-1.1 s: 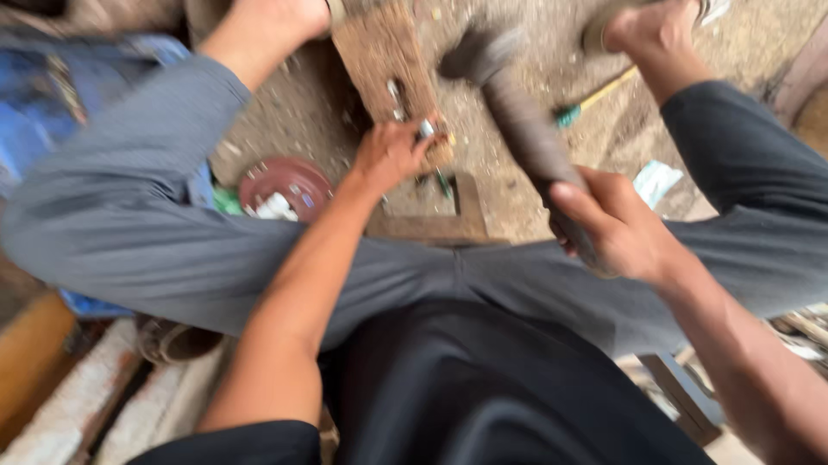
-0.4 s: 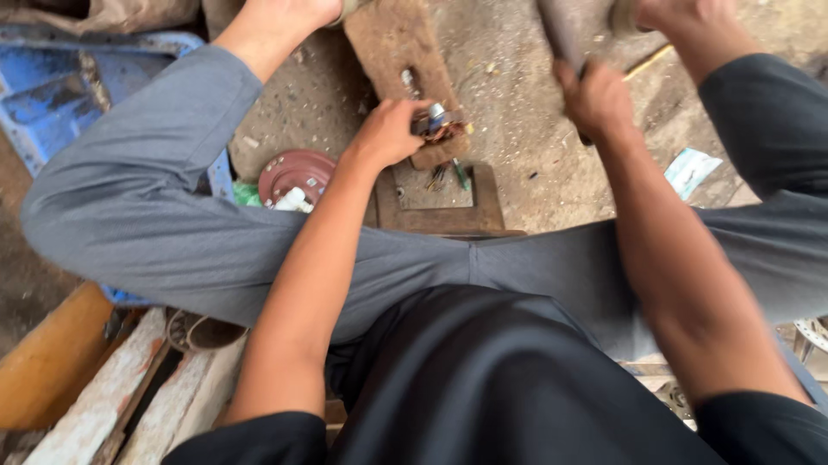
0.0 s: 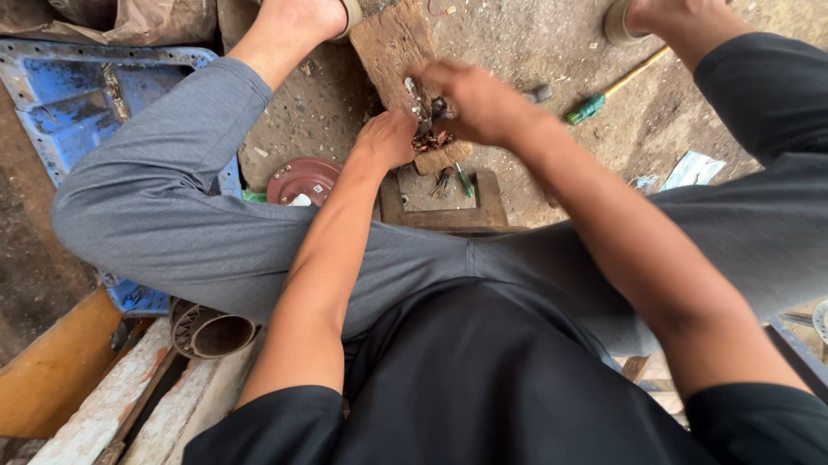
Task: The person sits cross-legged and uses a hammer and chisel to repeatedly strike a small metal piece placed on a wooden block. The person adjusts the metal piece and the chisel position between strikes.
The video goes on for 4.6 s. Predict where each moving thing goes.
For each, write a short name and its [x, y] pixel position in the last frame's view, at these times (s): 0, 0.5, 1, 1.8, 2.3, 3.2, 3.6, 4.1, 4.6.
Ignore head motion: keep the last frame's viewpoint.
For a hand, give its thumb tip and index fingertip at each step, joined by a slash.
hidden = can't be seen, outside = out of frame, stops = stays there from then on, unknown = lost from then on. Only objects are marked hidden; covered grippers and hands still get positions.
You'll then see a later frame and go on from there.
hammer with wooden handle: [540, 119] [540, 119] [540, 119] [540, 119] [538, 169] [513, 133] [554, 110] [498, 143] [520, 147]
blue-handled chisel: [440, 108] [492, 79] [452, 111] [428, 159] [415, 184] [443, 147] [454, 132] [453, 149] [453, 146]
small metal piece with copper windings: [431, 134] [442, 127] [444, 131] [445, 145] [446, 155] [452, 144] hidden hidden hidden
left hand: [402, 143]/[407, 136] [423, 135]/[413, 112] [429, 138]/[417, 110] [434, 139]/[439, 123] [412, 185]/[444, 160] [448, 143]/[446, 129] [455, 144]/[455, 138] [448, 156]/[462, 148] [448, 158]/[462, 141]
right hand: [445, 124]/[428, 79] [488, 84]/[486, 68] [457, 116]/[454, 104] [399, 137]/[397, 79] [521, 186]/[549, 173] [536, 181]/[548, 154] [547, 175]/[563, 151] [530, 180]/[551, 160] [528, 179]/[547, 165]

